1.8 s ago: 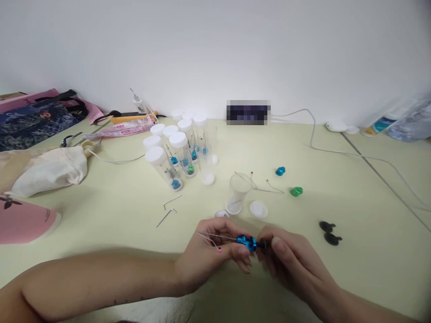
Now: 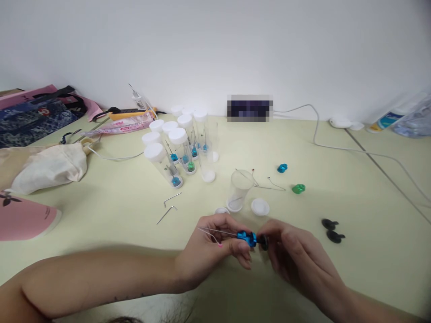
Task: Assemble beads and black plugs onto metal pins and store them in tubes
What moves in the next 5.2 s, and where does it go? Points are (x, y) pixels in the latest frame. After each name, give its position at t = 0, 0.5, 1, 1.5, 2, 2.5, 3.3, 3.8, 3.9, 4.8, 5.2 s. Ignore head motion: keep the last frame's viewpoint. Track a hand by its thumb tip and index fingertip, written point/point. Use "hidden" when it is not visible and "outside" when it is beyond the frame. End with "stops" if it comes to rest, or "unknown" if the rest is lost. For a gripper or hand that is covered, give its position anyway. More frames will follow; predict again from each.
right hand: (281, 228)/(261, 249) (283, 228)/(262, 248) (268, 233)/(271, 262) (259, 242)/(260, 252) (259, 244)/(258, 239) (261, 246)/(268, 262) (283, 226)/(263, 242) (278, 229)/(260, 242) (281, 225)/(261, 234) (282, 225)/(264, 237) (270, 233)/(268, 260)

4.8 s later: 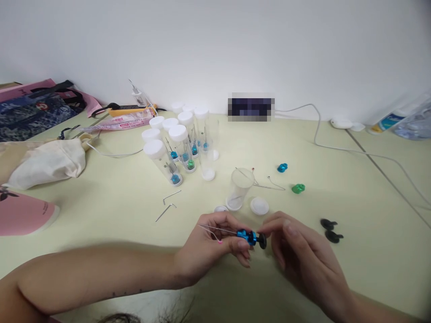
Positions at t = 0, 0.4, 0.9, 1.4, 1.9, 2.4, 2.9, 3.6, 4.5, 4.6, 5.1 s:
left hand: (253, 243)/(249, 236) (254, 245)/(250, 236) (251, 243)/(247, 234) (254, 252)/(250, 238) (253, 249)/(249, 238) (254, 254)/(252, 240) (255, 254)/(252, 240) (255, 253)/(251, 239) (254, 250)/(251, 237) (256, 255)/(251, 241) (256, 254)/(251, 240)
right hand: (281, 225)/(263, 236) (269, 232)/(267, 259) (258, 243)/(256, 237) (259, 245)/(264, 257) (258, 245)/(258, 241) (261, 245)/(270, 262) (260, 247)/(264, 258) (258, 243)/(265, 258) (257, 242)/(258, 242) (259, 245)/(265, 258) (257, 246)/(264, 252)

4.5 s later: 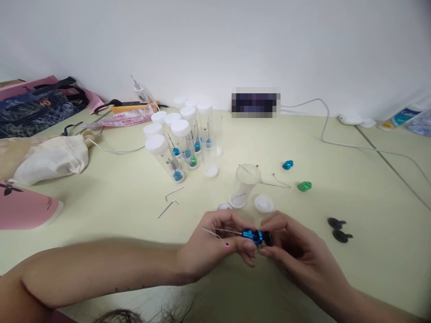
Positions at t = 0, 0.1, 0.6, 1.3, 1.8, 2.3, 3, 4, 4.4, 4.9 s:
left hand: (260, 248)/(256, 235) (261, 253)/(256, 239) (262, 252)/(256, 238) (256, 241)/(254, 232) (257, 243)/(253, 234) (258, 244)/(254, 235) (256, 238)/(252, 230) stops
right hand: (262, 240)/(263, 240) (264, 243)/(270, 256) (263, 244)/(269, 250) (275, 234)/(261, 236) (264, 238)/(265, 248) (262, 240)/(263, 243) (262, 237)/(253, 225) (265, 238)/(258, 229) (266, 241)/(264, 221) (270, 238)/(265, 222)

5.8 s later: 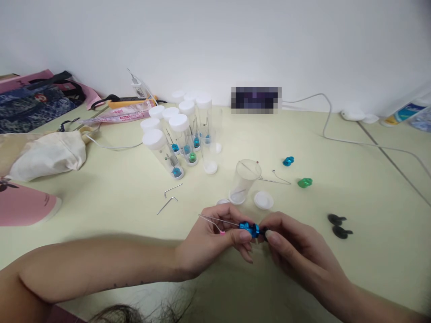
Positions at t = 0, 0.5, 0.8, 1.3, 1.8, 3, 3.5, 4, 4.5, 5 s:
right hand: (268, 232)/(262, 240) (268, 232)/(260, 235) (262, 234)/(259, 228) (263, 234)/(261, 228) (263, 237)/(262, 243) (283, 222)/(263, 232) (282, 220)/(261, 230) (281, 220)/(261, 226) (281, 223)/(262, 236) (287, 221)/(263, 225)

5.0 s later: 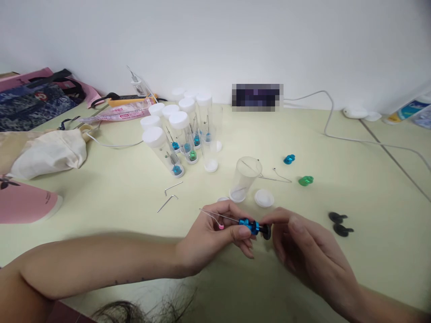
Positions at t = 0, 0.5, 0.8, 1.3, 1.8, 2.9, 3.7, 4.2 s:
blue bead with bent metal pin: (249, 225) (248, 226) (249, 227) (248, 226) (248, 225) (250, 230) (252, 235) (250, 232)
left hand: (256, 229)/(253, 226) (256, 229)/(253, 226) (256, 231)/(253, 226) (257, 231)/(254, 226) (254, 230)/(253, 225) (257, 237)/(255, 230) (258, 242)/(255, 232) (257, 241)/(254, 231)
right hand: (287, 219)/(263, 223) (286, 220)/(263, 227) (284, 218)/(266, 232) (285, 216)/(262, 219) (287, 216)/(264, 220) (277, 228)/(274, 260) (271, 235)/(270, 261) (267, 238)/(264, 243)

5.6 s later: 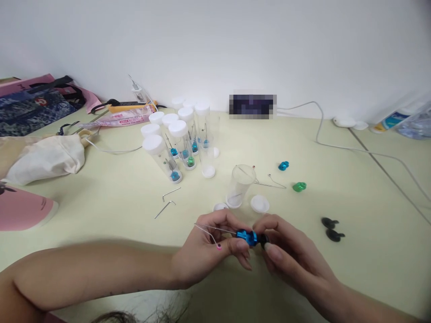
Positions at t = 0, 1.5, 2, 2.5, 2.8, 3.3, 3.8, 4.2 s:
right hand: (267, 243)/(257, 242) (268, 238)/(255, 241) (268, 233)/(259, 245) (271, 232)/(260, 246) (264, 240)/(264, 253) (265, 236)/(269, 257) (262, 237)/(258, 254) (274, 227)/(257, 253)

